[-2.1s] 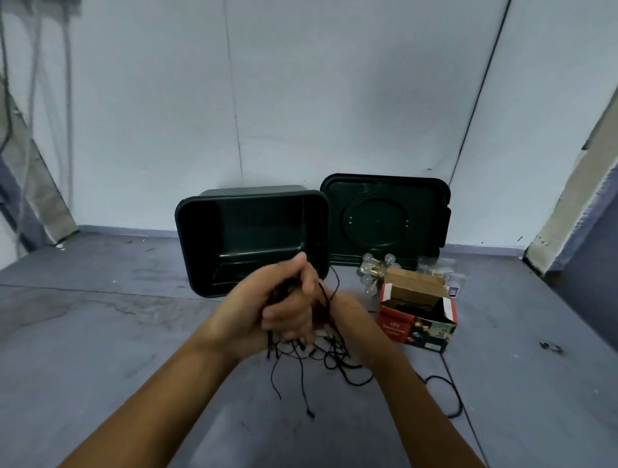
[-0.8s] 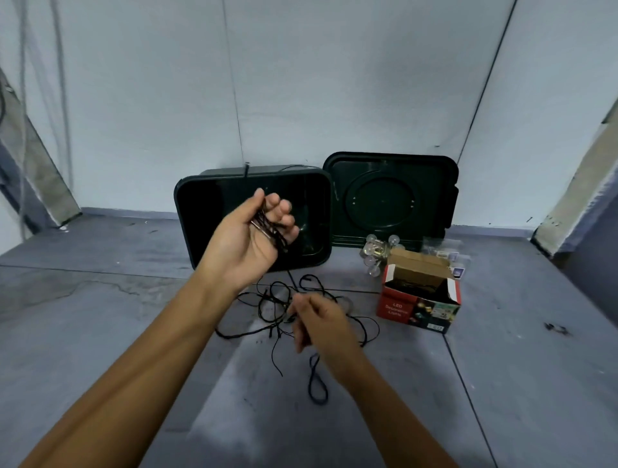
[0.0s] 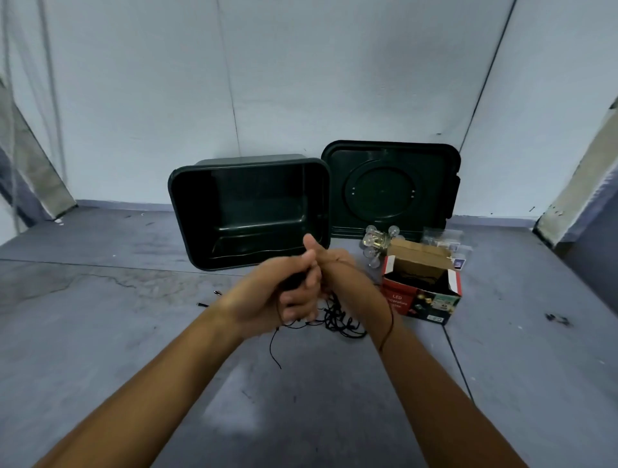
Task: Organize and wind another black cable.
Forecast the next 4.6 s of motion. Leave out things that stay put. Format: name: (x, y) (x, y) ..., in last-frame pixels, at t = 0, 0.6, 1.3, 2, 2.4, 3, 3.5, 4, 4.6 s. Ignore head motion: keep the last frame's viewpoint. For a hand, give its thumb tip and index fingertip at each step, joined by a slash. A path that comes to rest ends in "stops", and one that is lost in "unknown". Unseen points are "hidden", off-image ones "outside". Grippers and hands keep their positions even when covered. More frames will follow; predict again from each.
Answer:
black string-light cable: (328, 307) (277, 279) (303, 311) (282, 269) (282, 302) (284, 290) (288, 286) (308, 317) (277, 271)
left hand: (324, 256)/(313, 286) (281, 219)/(289, 235) (324, 295)/(325, 320) (272, 201)/(287, 217) (297, 252)/(318, 277) (286, 219)/(287, 245) (295, 234)/(319, 257) (288, 229)/(281, 269) (274, 217)/(303, 261)
right hand: (302, 233)/(299, 273) (303, 273)/(302, 258) (357, 213)/(340, 256) (297, 279)/(283, 313) (278, 275)/(288, 294) (308, 257)/(287, 284) (292, 235)/(297, 278) (318, 244)/(315, 272) (279, 259)/(282, 287)

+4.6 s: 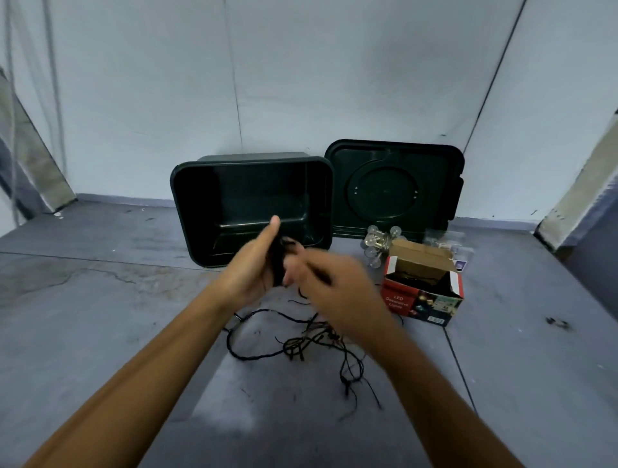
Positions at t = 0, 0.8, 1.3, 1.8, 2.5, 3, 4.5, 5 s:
black string-light cable: (280, 270) (272, 222) (334, 302) (248, 203) (257, 199) (314, 293) (254, 207) (277, 209)
left hand: (278, 216)/(306, 260) (264, 175)/(291, 191) (335, 245)/(312, 284) (251, 148)/(250, 174) (254, 148)/(264, 169) (339, 251)/(336, 301) (265, 168)/(261, 196) (296, 167)/(298, 197)
right hand: (283, 258)/(286, 286) (294, 303)/(274, 305) (326, 209)/(318, 236) (313, 339)/(321, 286) (297, 296)/(282, 305) (314, 189)/(319, 231) (320, 274)/(317, 291) (307, 232)/(292, 234)

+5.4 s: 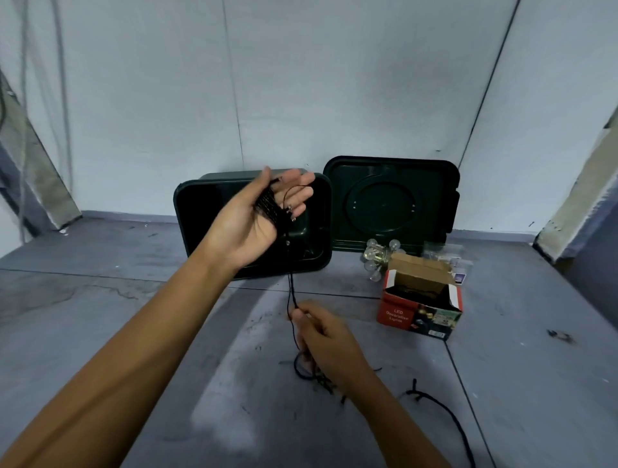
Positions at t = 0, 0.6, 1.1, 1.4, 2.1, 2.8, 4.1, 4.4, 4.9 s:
black string-light cable: (273, 212) (307, 282) (265, 204) (292, 275) (263, 253) (273, 232) (314, 287) (294, 255) (285, 261)
left hand: (274, 168)/(306, 176) (332, 248)/(330, 288) (264, 155)/(279, 171) (305, 232)/(320, 270) (286, 211)/(280, 244) (264, 194)/(296, 201) (314, 242)/(337, 307) (290, 205)/(317, 221) (293, 227)/(310, 236)
right hand: (292, 309)/(284, 323) (314, 222)/(322, 238) (295, 312)/(290, 329) (298, 260)/(304, 293) (347, 269)/(343, 256) (286, 315)/(284, 340) (314, 225)/(322, 254) (313, 275)/(304, 305) (308, 257)/(297, 267)

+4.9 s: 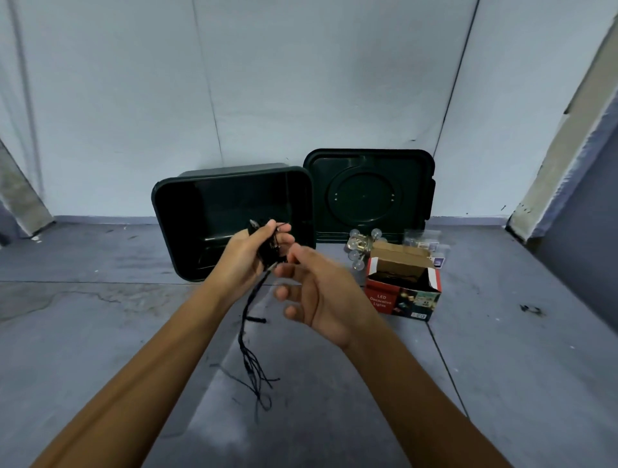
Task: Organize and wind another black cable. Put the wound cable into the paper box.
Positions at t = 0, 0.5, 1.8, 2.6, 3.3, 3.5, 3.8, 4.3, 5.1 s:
black string-light cable: (267, 253) (278, 259) (259, 236) (298, 317) (283, 332) (282, 329) (287, 323) (314, 298) (407, 238)
left hand: (274, 219)/(292, 228) (279, 234)/(293, 243) (250, 187)/(275, 207) (313, 311)/(319, 325) (296, 312)/(295, 326) (289, 311)/(294, 318) (293, 303)/(302, 309) (319, 285)/(323, 294) (406, 229)/(405, 229)
right hand: (290, 247)/(279, 257) (281, 265)/(289, 268) (284, 282)/(277, 294) (305, 282)/(298, 291) (285, 313)/(278, 314) (281, 309)/(274, 311) (287, 306)/(280, 305) (317, 287)/(318, 290) (405, 228)/(404, 232)

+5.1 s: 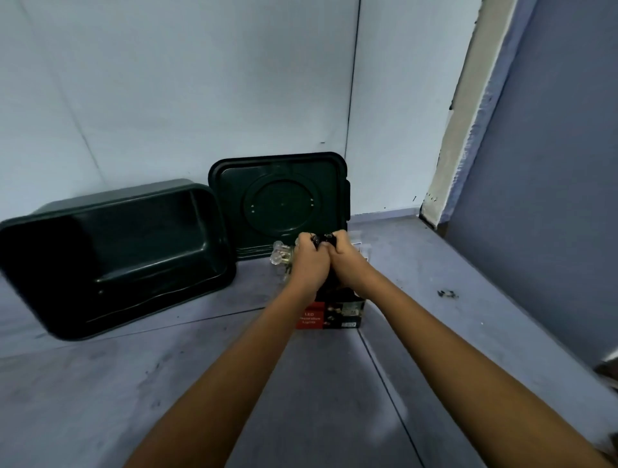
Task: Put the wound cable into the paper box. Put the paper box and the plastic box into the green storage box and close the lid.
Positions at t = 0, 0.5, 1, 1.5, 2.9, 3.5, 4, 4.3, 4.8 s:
black string-light cable: (324, 249) (324, 273) (318, 285) (323, 288) (326, 287) hidden hidden hidden hidden
left hand: (323, 240)/(322, 239) (320, 276)/(313, 268) (314, 289)/(313, 293) (318, 290)/(316, 289) (301, 279)/(300, 267) (301, 294)/(301, 287) (304, 303)/(303, 287) (208, 280)/(176, 258) (37, 287)/(8, 267)
right hand: (322, 239)/(322, 242) (330, 269)/(328, 261) (323, 287)/(320, 289) (322, 290)/(319, 289) (339, 237)/(338, 227) (339, 301)/(335, 288) (334, 303)/(337, 290) (279, 262)/(288, 233) (224, 230)/(229, 226)

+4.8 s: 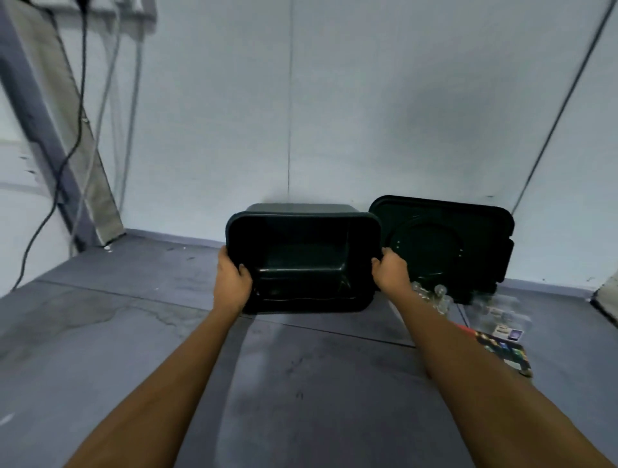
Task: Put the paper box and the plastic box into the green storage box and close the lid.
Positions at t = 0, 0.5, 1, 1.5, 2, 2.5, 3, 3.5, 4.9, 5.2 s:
red LED lights paper box: (488, 351) (488, 351) (493, 367) (523, 307) (359, 320) (338, 331) stops
green storage box: (304, 259) (338, 318) (352, 360) (352, 362) (390, 370) (386, 364) (383, 360) (386, 360) (385, 355) (383, 354)
small clear plastic box: (502, 326) hidden hidden hidden hidden hidden (501, 320) (492, 267) (322, 368) (322, 368)
small clear plastic box: (493, 307) (493, 307) (493, 307) (493, 307) (493, 307) (493, 307) (493, 307) (493, 307) (495, 307) (496, 294)
left hand: (240, 264)/(227, 245) (244, 257)/(245, 269) (259, 286)/(258, 298) (263, 286)/(264, 290) (287, 286)/(286, 297) (286, 284)/(285, 285) (288, 284)/(285, 281) stops
right hand: (377, 257)/(379, 255) (428, 274)/(433, 290) (468, 337)/(458, 330) (524, 311)/(508, 278) (359, 327)/(346, 293) (376, 284)/(372, 274) (501, 319)/(498, 309) (488, 257)/(483, 244) (493, 300)/(492, 297) (495, 289)/(499, 287)

